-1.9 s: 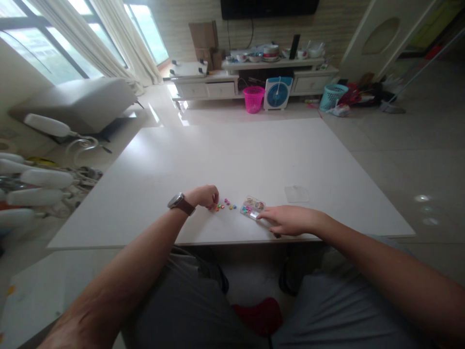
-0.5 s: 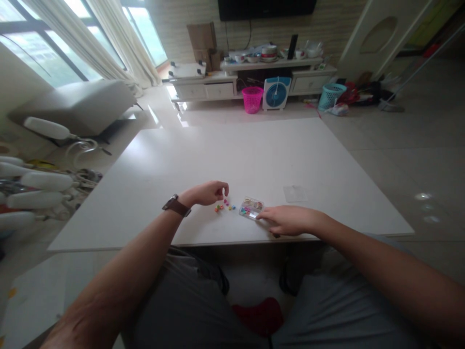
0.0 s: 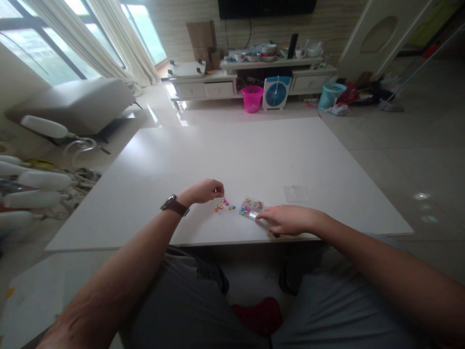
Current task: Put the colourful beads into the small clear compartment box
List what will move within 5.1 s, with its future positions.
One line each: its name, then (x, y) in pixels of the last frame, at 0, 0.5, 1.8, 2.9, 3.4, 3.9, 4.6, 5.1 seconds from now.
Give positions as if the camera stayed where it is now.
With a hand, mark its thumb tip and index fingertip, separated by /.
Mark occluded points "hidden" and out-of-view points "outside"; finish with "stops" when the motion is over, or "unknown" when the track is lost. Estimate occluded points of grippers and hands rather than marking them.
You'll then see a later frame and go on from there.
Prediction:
left hand: (222, 196)/(221, 198) (222, 198)/(219, 198) (225, 202)/(223, 203) (220, 198)/(225, 199) (221, 198)/(223, 198) (219, 198)/(220, 199) (245, 209)/(249, 208) (224, 196)/(228, 197)

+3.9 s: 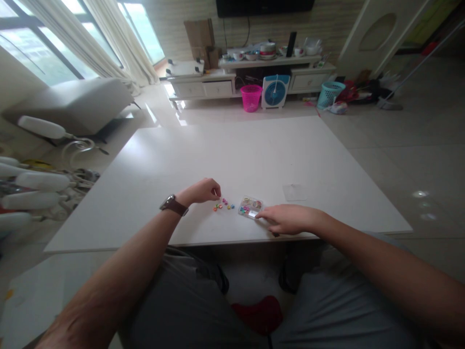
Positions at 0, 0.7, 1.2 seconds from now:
left hand: (219, 198)/(219, 199) (244, 208)/(248, 207) (224, 196)/(227, 197)

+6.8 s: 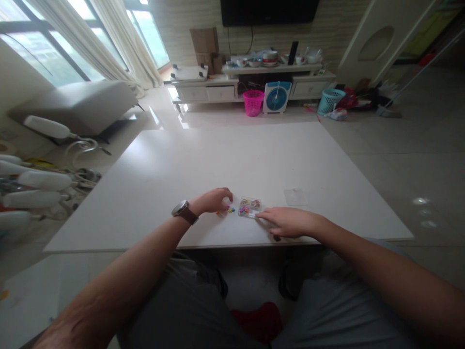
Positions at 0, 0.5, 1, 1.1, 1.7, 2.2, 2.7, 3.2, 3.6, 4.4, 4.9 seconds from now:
left hand: (228, 208)/(233, 204) (228, 208)/(233, 204) (228, 207)/(233, 204) (228, 207)/(233, 204) (227, 207)/(233, 204) (228, 208)/(233, 204) (228, 208)/(233, 204) (224, 209)/(231, 207) (224, 208)/(230, 207) (228, 204)/(230, 204) (248, 208)/(250, 208)

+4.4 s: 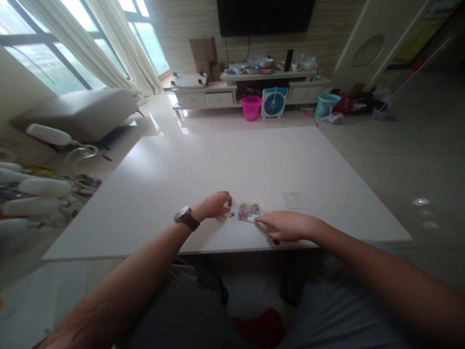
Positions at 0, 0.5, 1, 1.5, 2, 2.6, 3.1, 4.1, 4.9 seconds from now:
left hand: (228, 209)/(230, 208) (247, 213)/(249, 212) (253, 217)/(255, 217) (230, 202)/(234, 204) (229, 214)/(234, 213) (230, 215)/(234, 216) (232, 208)/(235, 209) (245, 218)/(250, 219) (232, 204)/(236, 206)
right hand: (272, 236)/(256, 221) (267, 213)/(261, 204) (266, 215)/(263, 210) (266, 227)/(253, 218) (266, 225)/(258, 219) (265, 227)/(259, 220) (267, 231)/(250, 221) (269, 227)/(257, 222) (265, 231)/(251, 221)

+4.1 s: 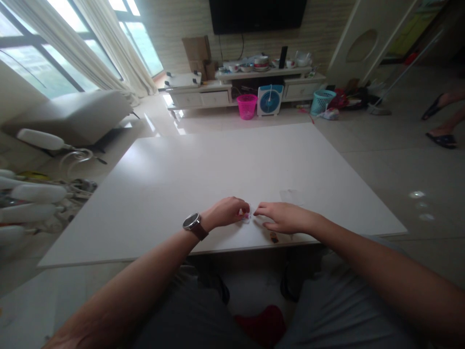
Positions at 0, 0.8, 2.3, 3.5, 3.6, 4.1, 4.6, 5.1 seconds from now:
left hand: (242, 217)/(248, 217) (229, 204)/(233, 205) (227, 204)/(232, 205) (229, 207)/(233, 208) (229, 207)/(234, 208) (229, 207)/(233, 208) (229, 208)/(234, 209) (224, 205)/(225, 209)
right hand: (266, 225)/(254, 220) (262, 229)/(248, 219) (256, 228)/(248, 222) (255, 229)/(245, 219) (255, 229)/(245, 220) (254, 229)/(243, 219) (255, 227)/(247, 219) (255, 228)/(242, 217)

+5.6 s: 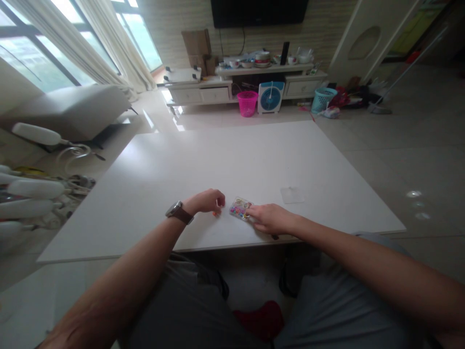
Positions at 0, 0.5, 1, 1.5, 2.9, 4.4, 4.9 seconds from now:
left hand: (218, 211)/(222, 209) (222, 204)/(225, 205) (236, 210)/(240, 210) (239, 213)/(243, 215) (232, 215)/(235, 209) stops
right hand: (255, 225)/(247, 218) (256, 225)/(244, 217) (254, 225)/(241, 215) (255, 218)/(248, 212) (254, 224)/(238, 212) (250, 222)/(244, 214) (251, 223)/(244, 214)

